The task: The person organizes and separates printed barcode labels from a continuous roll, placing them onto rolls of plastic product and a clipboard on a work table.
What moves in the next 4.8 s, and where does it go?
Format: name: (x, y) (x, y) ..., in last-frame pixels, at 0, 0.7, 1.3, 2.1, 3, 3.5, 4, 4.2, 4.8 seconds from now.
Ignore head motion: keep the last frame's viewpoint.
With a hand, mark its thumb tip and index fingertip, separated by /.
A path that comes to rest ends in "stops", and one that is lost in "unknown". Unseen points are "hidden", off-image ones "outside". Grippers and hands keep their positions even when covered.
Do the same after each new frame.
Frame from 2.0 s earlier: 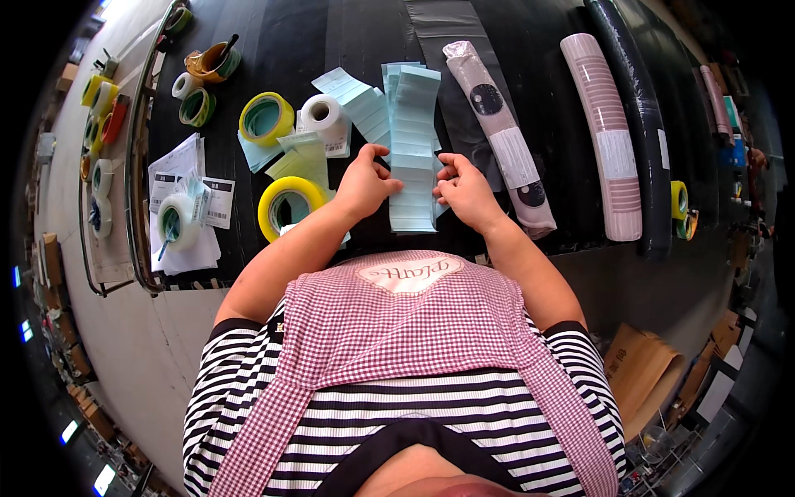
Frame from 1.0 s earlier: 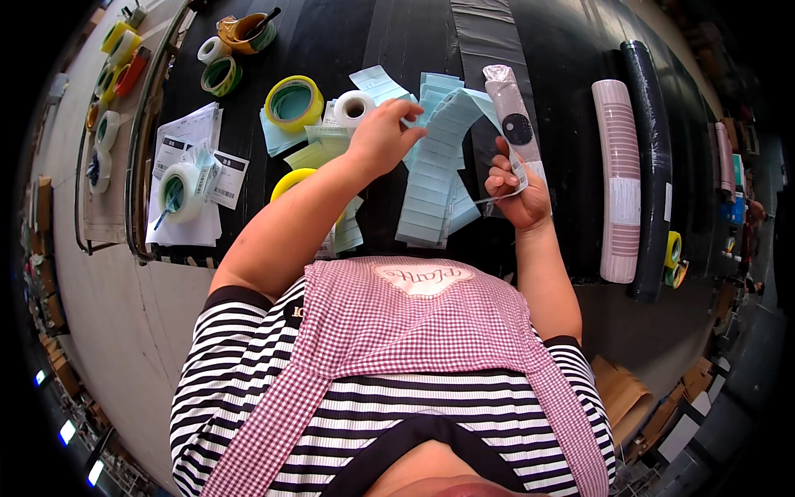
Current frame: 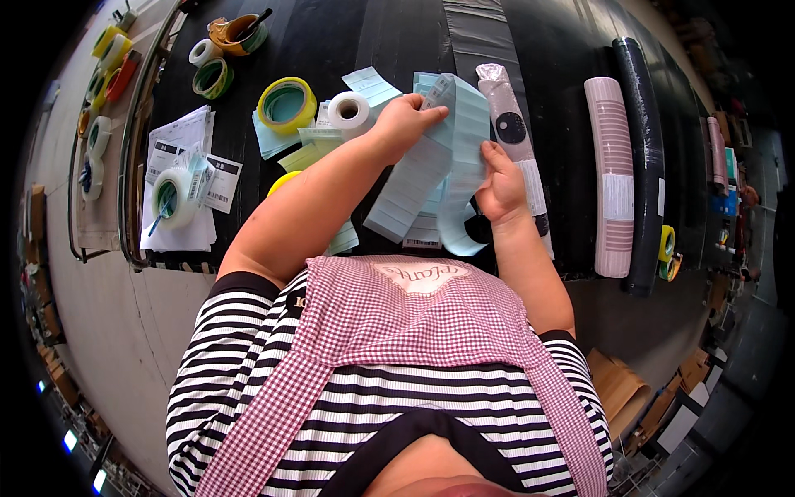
yellow tape roll: (286, 185) (303, 204) (296, 200) (300, 197) stops
blue-backed barcode label strip: (447, 124) (439, 153) (336, 183) (357, 227) (375, 236) stops
bunch of short barcode label strips: hidden hidden hidden hidden (434, 152) (449, 148) (483, 165) (478, 155) (502, 166)
left hand: (445, 110)/(440, 114) (292, 187)/(277, 177) (281, 199)/(272, 188) (287, 195)/(272, 190) (430, 159)/(410, 132) (436, 157)/(425, 153) (431, 140)/(424, 142) (440, 144)/(434, 144) (429, 160)/(413, 119)
right hand: (487, 142)/(475, 138) (463, 152)/(451, 137) (346, 187)/(338, 171) (371, 199)/(370, 183) (442, 180)/(452, 152) (452, 159)/(450, 150) (486, 162)/(469, 149) (477, 158)/(468, 142) (501, 170)/(492, 150)

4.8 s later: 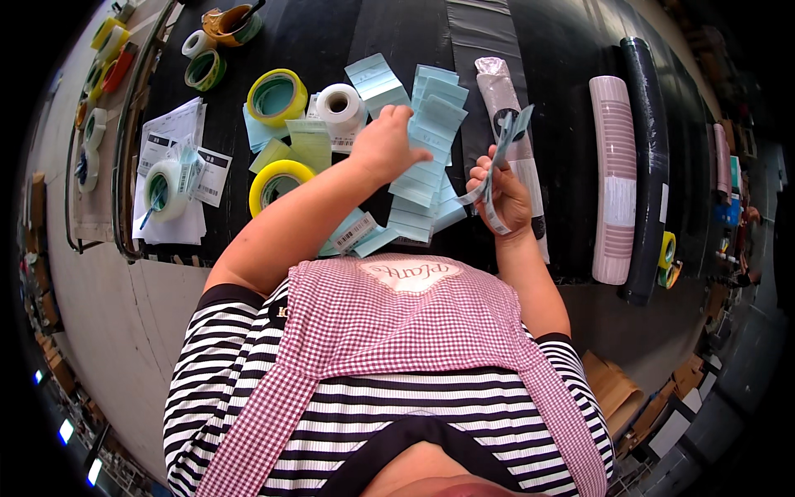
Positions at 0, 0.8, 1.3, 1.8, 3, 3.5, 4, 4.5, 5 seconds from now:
bunch of short barcode label strips: (498, 164) (518, 169) (513, 167) (490, 157) (550, 236) (605, 238) (615, 201) (581, 234) (546, 236)
long blue-backed barcode label strip: hidden (423, 154) (422, 145) (442, 153) (455, 139) (444, 128) (441, 121) (405, 80) (378, 93)
left hand: (423, 155)/(407, 112) (414, 135)/(401, 111) (410, 147)/(400, 133) (437, 177)/(440, 159) (394, 71)/(397, 60) (353, 55)/(344, 43) (360, 43)/(353, 19) (219, 3)/outside (200, 24)/(195, 12)
right hand: (497, 168)/(488, 147) (519, 177)/(517, 157) (507, 181)/(503, 165) (485, 169)/(484, 150) (555, 208)/(549, 213) (613, 234)/(587, 230) (606, 203)/(581, 158) (593, 225)/(570, 205) (539, 220)/(538, 210)

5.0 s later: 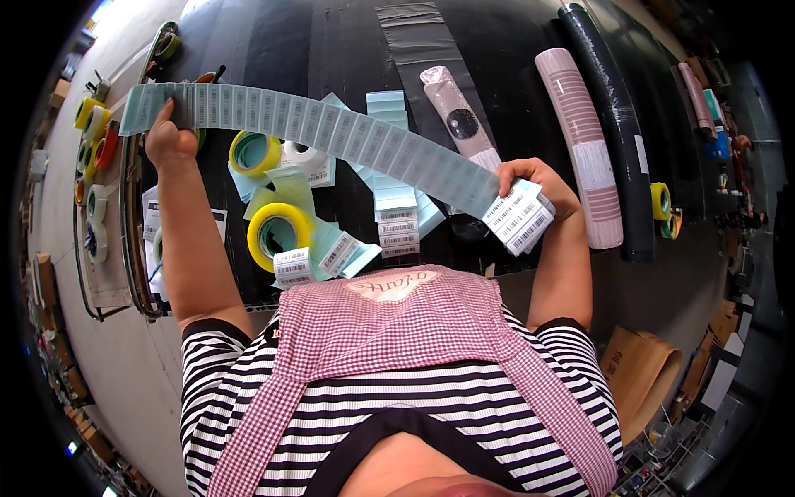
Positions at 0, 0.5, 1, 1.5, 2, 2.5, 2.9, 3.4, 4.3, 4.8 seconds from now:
bunch of short barcode label strips: (519, 216) (523, 205) (374, 153) (374, 209) (393, 208) (410, 211) (410, 226) (415, 201) (440, 177) (375, 216)
long blue-backed barcode label strip: (329, 128) (311, 112) (267, 111) (298, 144) (350, 194) (359, 204) (361, 200) (340, 185) (345, 168) (344, 190)
left hand: (172, 98)/(164, 88) (172, 85)/(160, 77) (223, 81)/(214, 55) (248, 131)/(223, 117) (366, 183)/(367, 179) (376, 178)/(373, 178) (365, 190)/(359, 185) (357, 156)/(356, 151) (321, 152)/(329, 158) (348, 172)/(347, 173)
right hand: (509, 203)/(506, 194) (515, 179)/(512, 177) (373, 152)/(357, 126) (389, 170)/(366, 172) (391, 193)/(380, 189) (396, 211)/(391, 190) (403, 216)/(393, 199) (412, 191)/(401, 175) (430, 163)/(427, 153) (389, 179)/(369, 184)

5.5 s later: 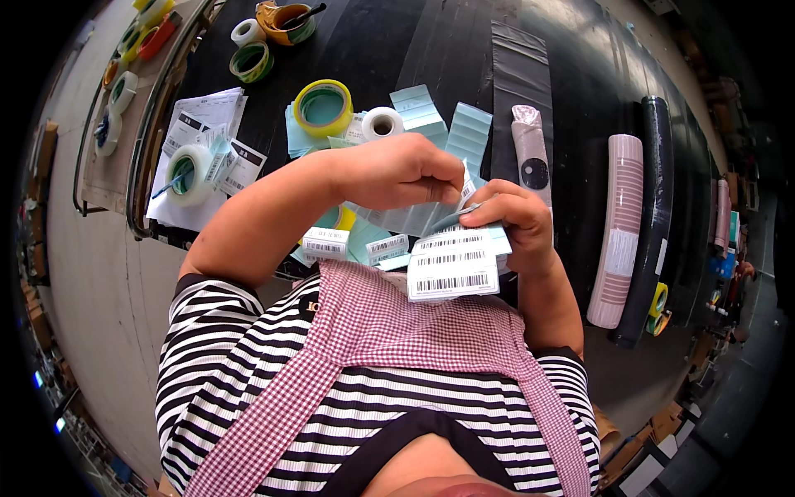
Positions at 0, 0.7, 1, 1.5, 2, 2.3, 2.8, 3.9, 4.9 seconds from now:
bunch of short barcode label strips: (456, 258) (520, 229) (531, 202) (526, 177) (517, 170) (515, 166) (508, 159) (535, 152) (590, 153)
long blue-backed barcode label strip: (416, 214) (413, 155) (427, 157) (441, 159) (444, 159) (445, 159) (442, 189) (454, 214) (468, 177)
left hand: (446, 200)/(445, 196) (411, 99)/(417, 100) (421, 98)/(432, 97) (432, 101)/(445, 99) (436, 104)/(447, 101) (436, 107)/(449, 103) (463, 162)/(479, 128) (442, 187)/(467, 142) (402, 200)/(427, 157)
right hand: (464, 237)/(464, 221) (515, 216)/(517, 195) (529, 188)/(516, 175) (521, 174)/(515, 155) (516, 168)/(507, 152) (514, 170)/(504, 154) (509, 156)/(496, 138) (531, 154)/(525, 141) (585, 149)/(581, 134)

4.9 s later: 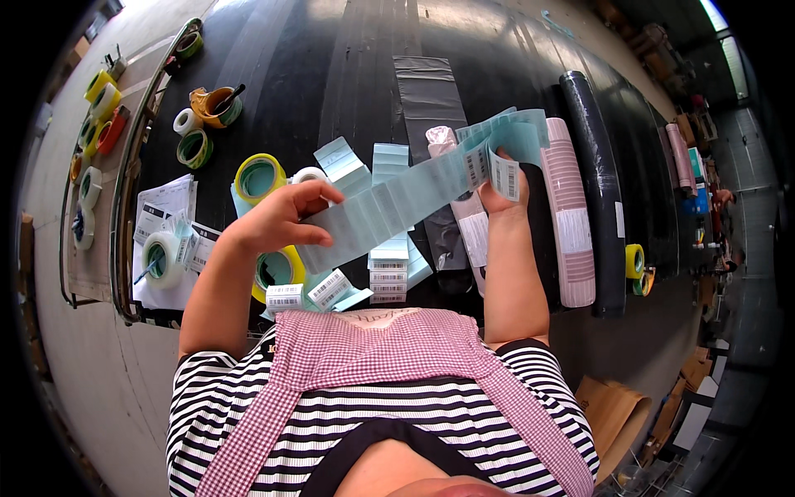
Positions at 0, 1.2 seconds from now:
bunch of short barcode label strips: (508, 149) (466, 173)
long blue-backed barcode label strip: (391, 209) (410, 195)
left hand: (333, 245)/(345, 202) (399, 204)/(406, 184)
right hand: (501, 147)/(494, 135) (442, 194)/(430, 174)

